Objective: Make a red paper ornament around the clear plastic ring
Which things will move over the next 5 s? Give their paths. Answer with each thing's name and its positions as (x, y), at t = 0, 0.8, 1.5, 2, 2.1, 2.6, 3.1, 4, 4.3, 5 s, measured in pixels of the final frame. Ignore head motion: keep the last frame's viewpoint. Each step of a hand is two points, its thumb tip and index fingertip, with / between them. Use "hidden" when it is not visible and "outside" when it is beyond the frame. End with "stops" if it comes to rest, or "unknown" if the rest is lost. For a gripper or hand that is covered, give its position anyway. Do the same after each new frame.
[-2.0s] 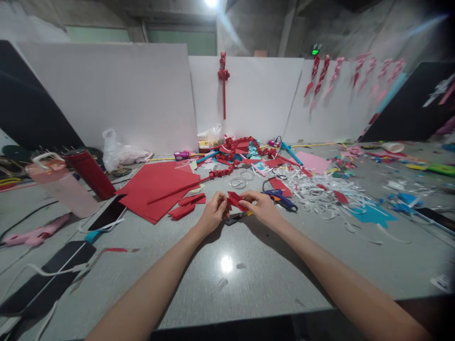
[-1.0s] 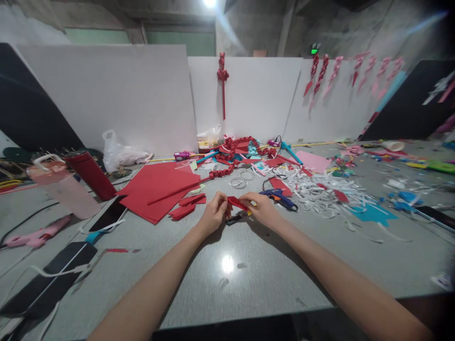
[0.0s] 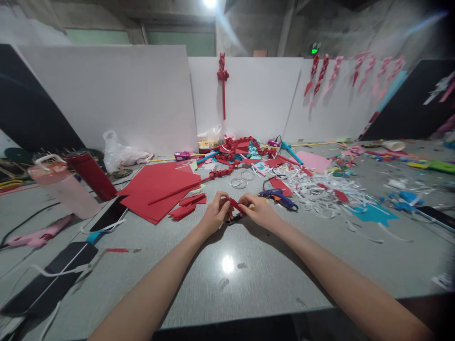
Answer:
folded red paper strip: (235, 205) (237, 207) (233, 195) (232, 195) (231, 196) stops
left hand: (231, 202)/(229, 201) (232, 199)/(226, 201) (226, 193)/(218, 198) (225, 193)/(227, 191) (224, 192)/(226, 190) (224, 193)/(226, 190) (225, 193)/(226, 191) (229, 195)/(226, 195) (221, 192)/(217, 190) (191, 211)/(191, 214)
right hand: (239, 205)/(240, 208) (238, 202)/(239, 208) (242, 197)/(242, 199) (243, 196)/(240, 197) (242, 198)/(239, 199) (239, 203)/(240, 204) (237, 206)/(240, 200) (236, 203)/(236, 206) stops

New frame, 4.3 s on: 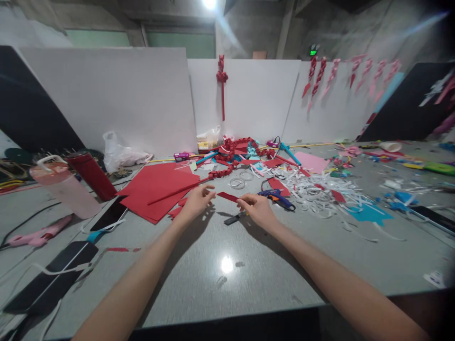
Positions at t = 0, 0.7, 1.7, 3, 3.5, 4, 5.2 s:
folded red paper strip: (229, 197) (227, 198) (220, 218) (221, 211) stops
red paper strip: (175, 213) (186, 208) (213, 215) (215, 214) hidden hidden hidden
left hand: (219, 193)/(216, 190) (190, 211)/(190, 214) (216, 212)/(218, 215) (218, 215)/(223, 213) (216, 214)/(220, 210) (216, 214)/(219, 214) (212, 214)/(214, 217)
right hand: (237, 200)/(238, 205) (236, 201)/(236, 206) (228, 216)/(225, 217) (228, 211)/(229, 212) (228, 211)/(227, 212) (229, 209)/(229, 211) (230, 213)/(228, 217)

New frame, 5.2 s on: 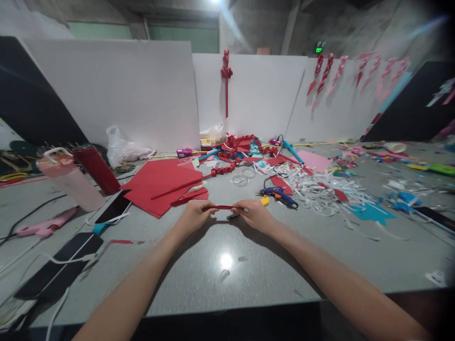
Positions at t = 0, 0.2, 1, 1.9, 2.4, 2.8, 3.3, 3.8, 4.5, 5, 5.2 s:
folded red paper strip: (224, 207) (223, 204) (219, 214) (220, 217) (220, 214) (224, 205) stops
red paper strip: (184, 201) (189, 201) (211, 200) (216, 218) hidden hidden hidden hidden hidden hidden hidden
left hand: (215, 210)/(217, 213) (198, 202)/(201, 198) (206, 202)/(207, 203) (217, 216)/(220, 218) (219, 208)/(220, 212) (217, 207)/(217, 208) (217, 208)/(216, 212) (221, 211)/(222, 217) (219, 209)/(222, 212) stops

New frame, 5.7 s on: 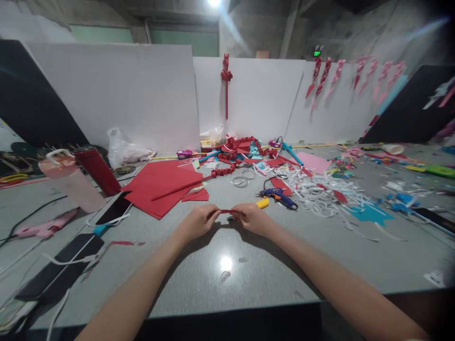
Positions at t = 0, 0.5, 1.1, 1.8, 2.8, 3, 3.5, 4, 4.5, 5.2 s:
folded red paper strip: (225, 211) (226, 212) (226, 209) (226, 210) (227, 208) (227, 208) (226, 208) (226, 210) (225, 207) (215, 198)
clear plastic ring: (240, 182) (240, 182) (240, 182) (240, 182) (240, 182) (240, 182) (240, 182) (240, 182) (240, 182) (238, 167)
left hand: (220, 213)/(220, 218) (222, 214)/(220, 222) (223, 211)/(225, 220) (221, 208)/(219, 222) (228, 209)/(224, 222) (228, 210)/(226, 222) (228, 209)/(224, 222) (227, 212)/(226, 223) (224, 208)/(225, 219) (212, 200)/(215, 209)
right hand: (236, 215)/(232, 220) (230, 215)/(226, 218) (229, 207)/(230, 218) (229, 214)/(225, 203) (232, 209)/(230, 203) (232, 210)/(230, 206) (232, 211)/(229, 204) (228, 209)/(228, 215) (230, 204)/(231, 210) (237, 170)/(236, 173)

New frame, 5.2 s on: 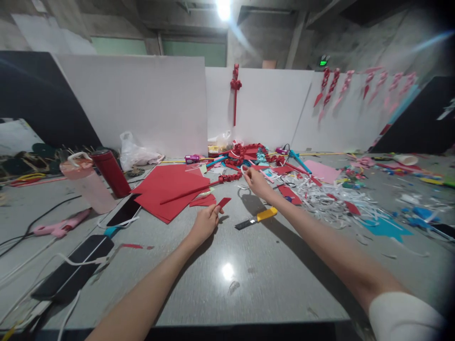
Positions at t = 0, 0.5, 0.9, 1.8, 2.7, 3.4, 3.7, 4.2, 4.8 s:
folded red paper strip: (223, 204) (221, 186) (227, 195) (225, 192) (225, 192) (228, 195) (231, 196) (233, 196) (226, 194)
clear plastic ring: (246, 173) (240, 201) (238, 210) (235, 214) (242, 211) (239, 216) (239, 217) (241, 216) (234, 213)
left hand: (220, 206)/(222, 215) (223, 185)/(226, 194) (227, 196)/(230, 206) (226, 195)/(229, 204) (227, 195)/(231, 202) (228, 197)/(233, 205) (231, 199)/(234, 207) (234, 202)/(236, 213) (227, 202)/(229, 210)
right hand: (245, 176)/(244, 179) (253, 199)/(249, 203) (243, 211)/(247, 218) (240, 210)/(235, 204) (242, 210)/(237, 209) (242, 212)/(234, 209) (240, 214)/(233, 209) (241, 208)/(234, 210) (238, 219)/(237, 208)

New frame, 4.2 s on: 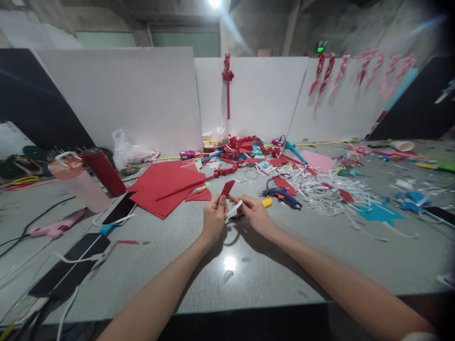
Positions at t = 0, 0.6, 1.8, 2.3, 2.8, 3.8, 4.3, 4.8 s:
folded red paper strip: (227, 189) (219, 188) (215, 185) (211, 186) (220, 187) (230, 192) (232, 193) (234, 193)
clear plastic ring: (234, 208) (226, 205) (223, 202) (224, 204) (231, 195) (235, 211) stops
left hand: (227, 195)/(230, 206) (220, 195)/(223, 203) (213, 194)/(221, 197) (211, 193)/(219, 196) (218, 192)/(226, 198) (226, 194)/(226, 200) (230, 194)/(229, 200) (232, 197)/(231, 200)
right hand: (236, 200)/(229, 203) (232, 212)/(231, 200) (230, 213)/(229, 206) (227, 210)/(226, 206) (238, 198)/(232, 205) (236, 199)/(234, 209) (236, 199)/(235, 208) (236, 199)/(238, 211)

